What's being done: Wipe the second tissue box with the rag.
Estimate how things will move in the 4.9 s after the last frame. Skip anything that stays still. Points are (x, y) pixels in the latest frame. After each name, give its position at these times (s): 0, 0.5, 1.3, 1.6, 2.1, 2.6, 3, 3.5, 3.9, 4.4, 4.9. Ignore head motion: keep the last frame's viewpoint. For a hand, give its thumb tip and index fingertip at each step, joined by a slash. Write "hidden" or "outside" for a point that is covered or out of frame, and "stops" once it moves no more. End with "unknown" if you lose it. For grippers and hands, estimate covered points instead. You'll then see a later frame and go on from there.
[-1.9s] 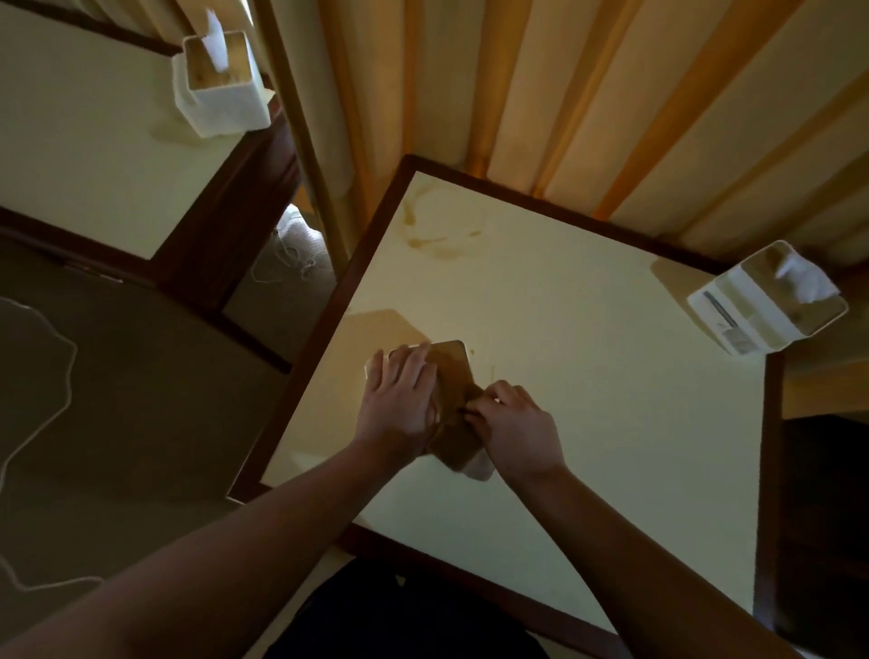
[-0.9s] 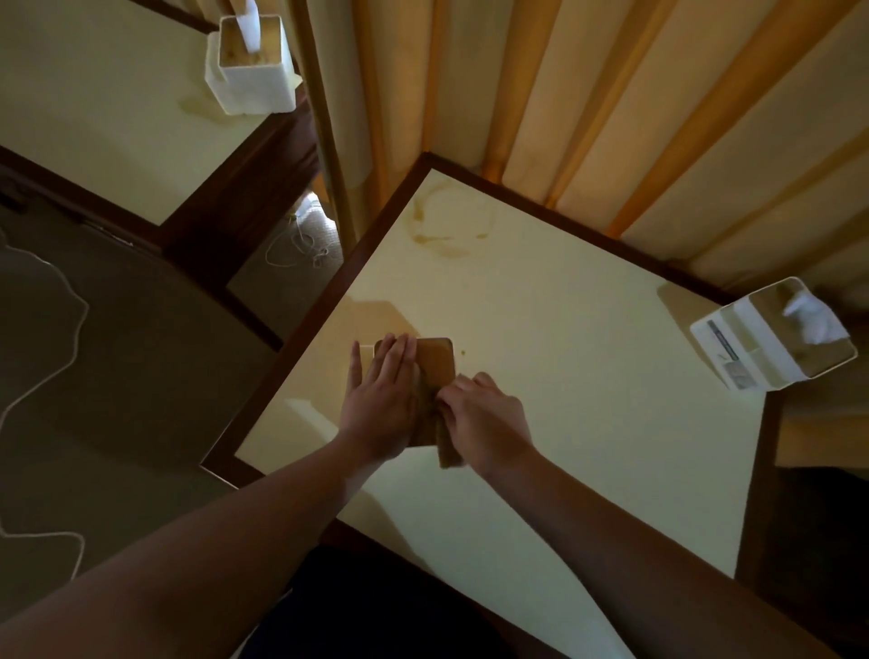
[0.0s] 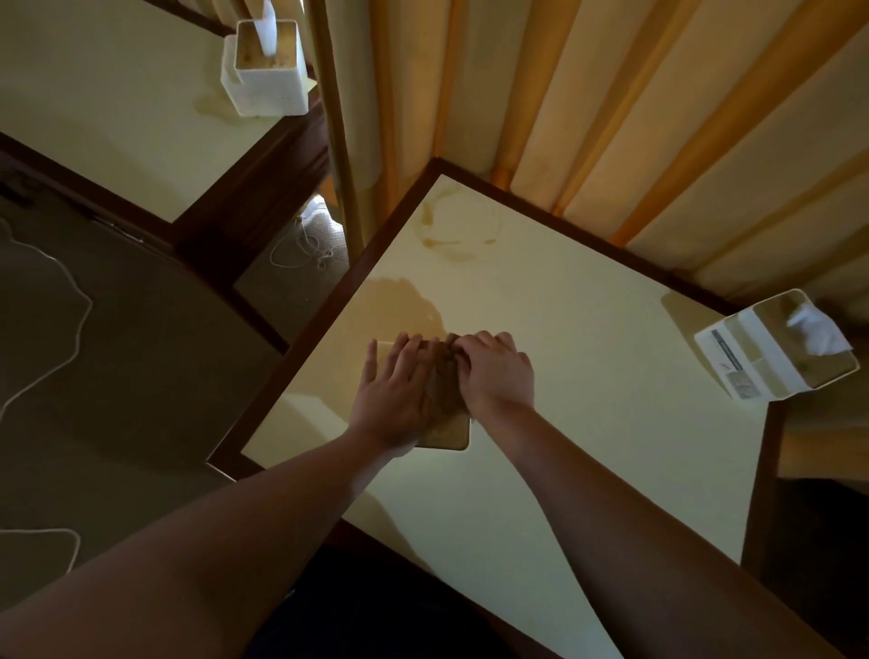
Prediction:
white tissue box with wooden lid: (421, 394) (423, 395) (423, 394) (422, 393) (424, 394) (405, 406) (405, 405) (397, 405) (386, 404) stops
brown folded rag: (448, 378) (447, 462) (449, 381) (452, 463) (447, 369) (448, 431) (440, 441) (413, 452) (414, 458) (413, 455) (417, 408)
left hand: (437, 387)/(430, 341) (437, 382)/(424, 343) (434, 386)/(422, 349) (437, 387)/(422, 341) (436, 396)/(425, 352) (417, 417)/(456, 376) (416, 418)/(435, 401) (405, 439)/(424, 402) (389, 411)/(390, 406) (376, 414)/(399, 378) (391, 407)/(403, 380)
right hand: (461, 350)/(455, 351) (458, 430)/(451, 439) (463, 360)/(453, 366) (453, 444)/(457, 449) (459, 353)/(459, 344) (469, 407)/(482, 414) (460, 421)/(473, 420) (425, 436)/(447, 432) (428, 446)/(436, 431) (403, 473)/(422, 441) (427, 414)/(429, 394)

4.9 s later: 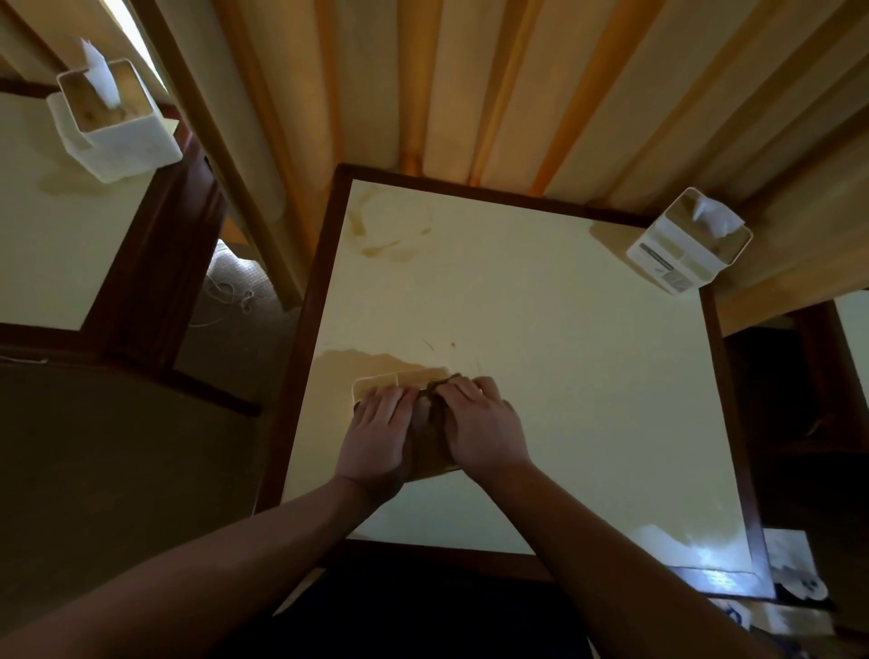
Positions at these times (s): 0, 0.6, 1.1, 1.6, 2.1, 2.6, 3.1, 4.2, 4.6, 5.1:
white tissue box with wooden lid: (407, 427) (410, 426) (409, 424) (410, 426) (408, 427) (409, 428) (409, 428) (421, 422) (435, 419) (423, 416)
brown folded rag: (437, 414) (456, 458) (456, 445) (452, 453) (453, 440) (452, 465) (443, 428) (463, 435) (460, 460) (467, 449)
left hand: (416, 425)/(411, 394) (410, 432)/(410, 395) (412, 425)/(411, 392) (411, 427)/(412, 395) (415, 419)/(412, 394) (412, 430)/(411, 395) (413, 420)/(411, 395) (421, 416)/(430, 395) (431, 415)/(449, 392) (430, 432)/(423, 417)
right hand: (449, 417)/(442, 397) (457, 460)/(458, 459) (454, 470)/(455, 448) (446, 483)/(457, 453) (454, 469)/(455, 438) (453, 501)/(457, 461) (457, 438)/(452, 423) (468, 408)/(477, 404) (478, 434)/(489, 437) (479, 431)/(477, 423)

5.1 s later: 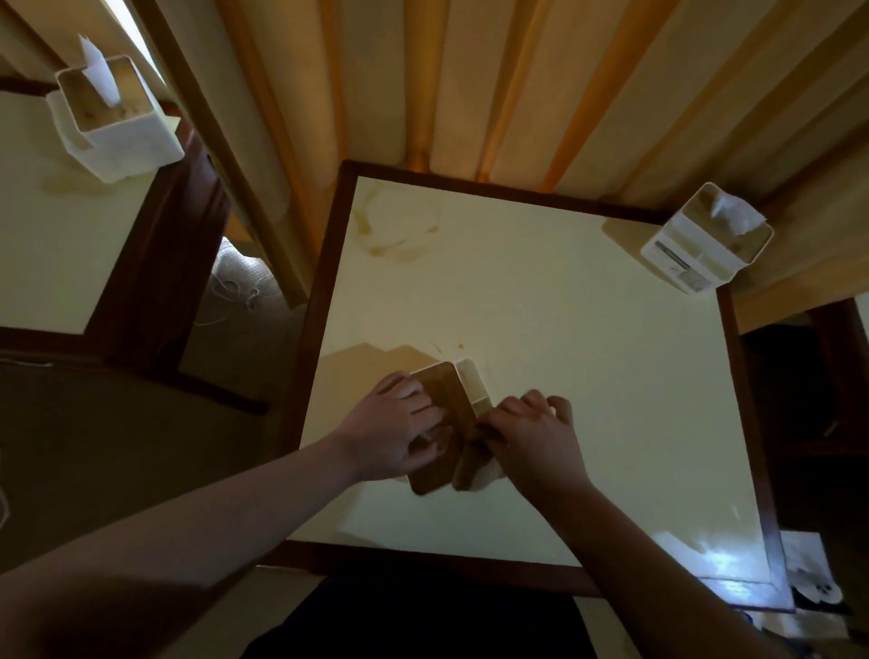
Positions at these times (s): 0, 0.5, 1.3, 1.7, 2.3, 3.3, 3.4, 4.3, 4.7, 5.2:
brown folded rag: (477, 458) (471, 444) (460, 424) (458, 420) (463, 436) (466, 443) (457, 417) (470, 467) (442, 390) (492, 454)
left hand: (439, 442)/(432, 425) (426, 440)/(422, 428) (433, 420)/(420, 379) (432, 417)/(412, 372) (431, 414)/(413, 374) (435, 416)/(417, 372) (437, 413)/(417, 373) (432, 424)/(417, 375) stops
right hand: (489, 439)/(487, 431) (472, 428)/(482, 409) (469, 408)/(465, 407) (464, 406)/(458, 399) (468, 419)/(466, 414) (464, 449)/(470, 425) (466, 411)/(458, 398) (470, 473)/(484, 457) (458, 380)/(447, 372) (488, 473)/(482, 469)

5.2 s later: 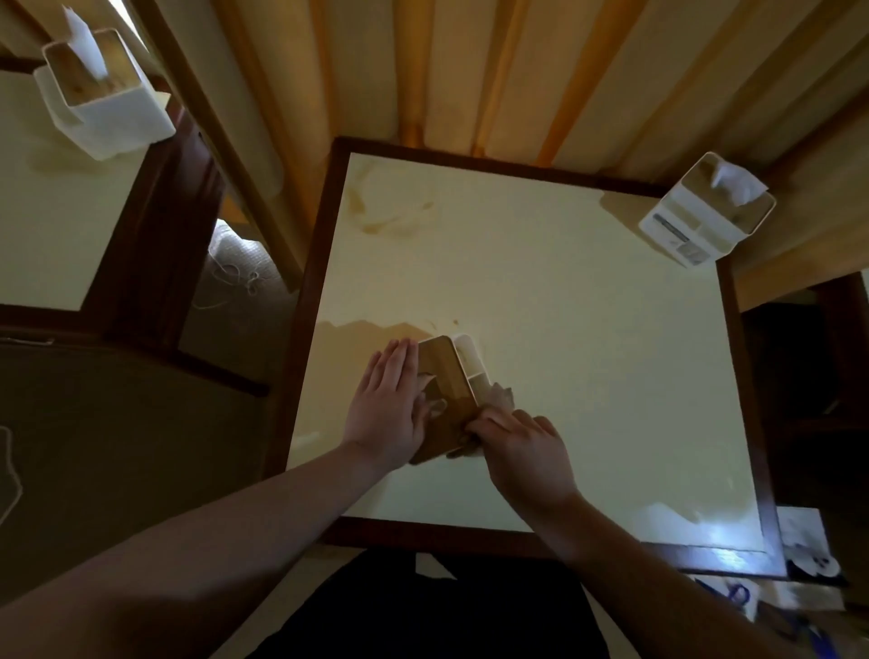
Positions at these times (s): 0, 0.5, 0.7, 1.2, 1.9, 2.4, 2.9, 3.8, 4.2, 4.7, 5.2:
white tissue box with wooden lid: (432, 398) (433, 397) (432, 397) (448, 396) (450, 390) (452, 390) (446, 390) (447, 391) (445, 391) stops
brown folded rag: (483, 423) (443, 361) (453, 360) (508, 355) (492, 388) (491, 377) (475, 355) (492, 405) (463, 347) (493, 413) (466, 354)
left hand: (422, 393)/(410, 343) (425, 393)/(409, 342) (424, 393)/(410, 342) (440, 378)/(417, 329) (472, 377)/(439, 334) (476, 376)/(439, 334) (473, 377)/(438, 332) (472, 375)/(438, 333) (469, 374)/(434, 332) (473, 373)/(434, 334) (464, 377)/(431, 334)
right hand: (480, 440)/(475, 438) (447, 369)/(442, 354) (449, 383)/(446, 352) (517, 340)/(507, 333) (504, 386)/(490, 375) (485, 383)/(482, 349) (474, 355)/(468, 327) (493, 407)/(482, 376) (464, 338)/(453, 314) (493, 418)/(484, 384) (469, 352)/(460, 328)

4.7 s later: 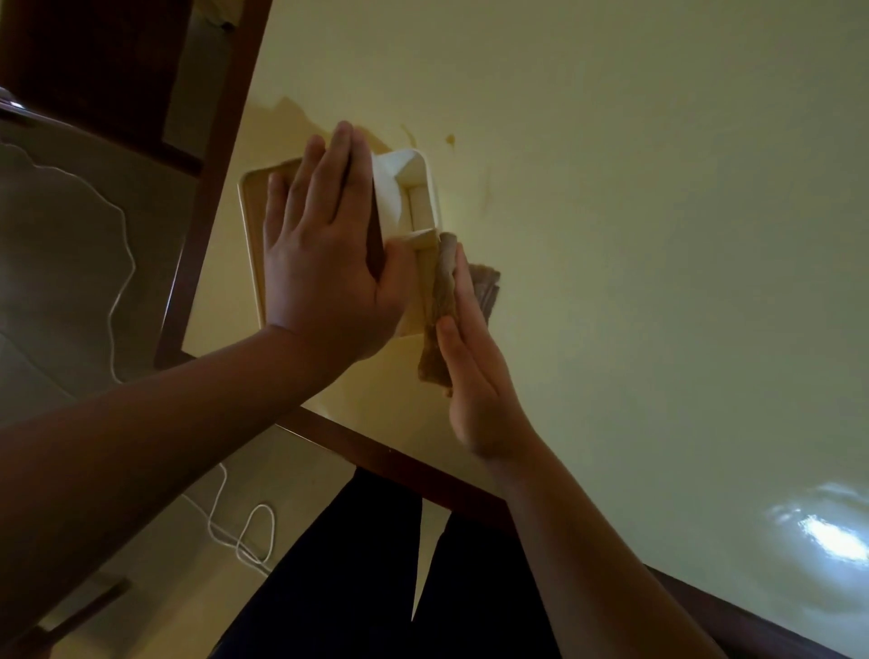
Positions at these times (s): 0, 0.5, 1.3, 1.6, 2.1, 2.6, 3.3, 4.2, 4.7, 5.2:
white tissue box with wooden lid: (344, 251) (342, 251) (341, 244) (341, 243) (322, 260) (299, 242) (326, 249) (324, 252) (325, 255) (323, 263)
brown folded rag: (449, 306) (434, 195) (445, 311) (432, 190) (445, 224) (437, 256) (435, 206) (435, 239) stops
left hand: (403, 226)/(349, 136) (394, 231)/(344, 134) (395, 223)/(343, 134) (394, 225)/(344, 133) (373, 274)/(373, 180) (347, 211)/(296, 125) (396, 243)/(344, 147) (396, 239)/(346, 146) (394, 241)/(346, 147) (397, 256)/(355, 157)
right hand: (437, 313)/(457, 255) (424, 187)/(444, 145) (435, 322)/(461, 263) (418, 181)/(435, 134) (427, 232)/(422, 186) (431, 257)/(418, 216) (414, 204)/(415, 167) (418, 238)/(426, 197) (412, 237)/(419, 193) (390, 233)/(413, 165)

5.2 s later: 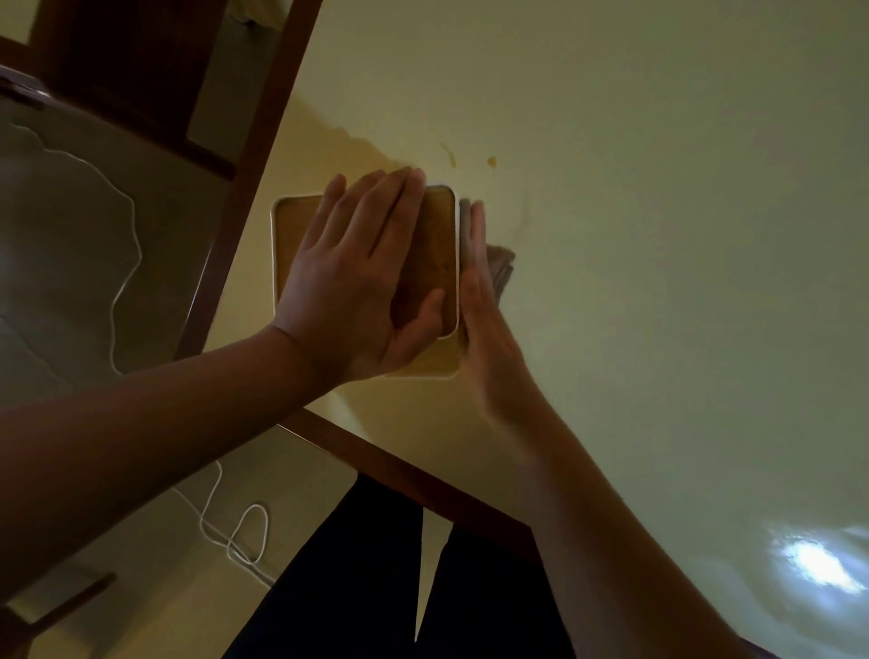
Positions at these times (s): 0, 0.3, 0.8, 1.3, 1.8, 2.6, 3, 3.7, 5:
white tissue box with wooden lid: (367, 283) (368, 282) (367, 281) (370, 278) (391, 257) (402, 244) stops
brown folded rag: (479, 272) (476, 221) (477, 301) (486, 234) (497, 268) (503, 246) (483, 193) (493, 215) (497, 245)
left hand: (443, 280)/(404, 179) (444, 281)/(406, 182) (444, 283)/(411, 181) (443, 286)/(420, 182) (431, 261)/(443, 154) (461, 299)/(411, 150) (464, 300)/(413, 147) stops
right hand: (444, 261)/(465, 191) (441, 199)/(450, 135) (454, 290)/(469, 238) (454, 214)/(460, 157) (495, 262)/(494, 202) (478, 243)/(479, 182) (459, 179)/(452, 120) (461, 194)/(470, 146) (471, 244)/(470, 184)

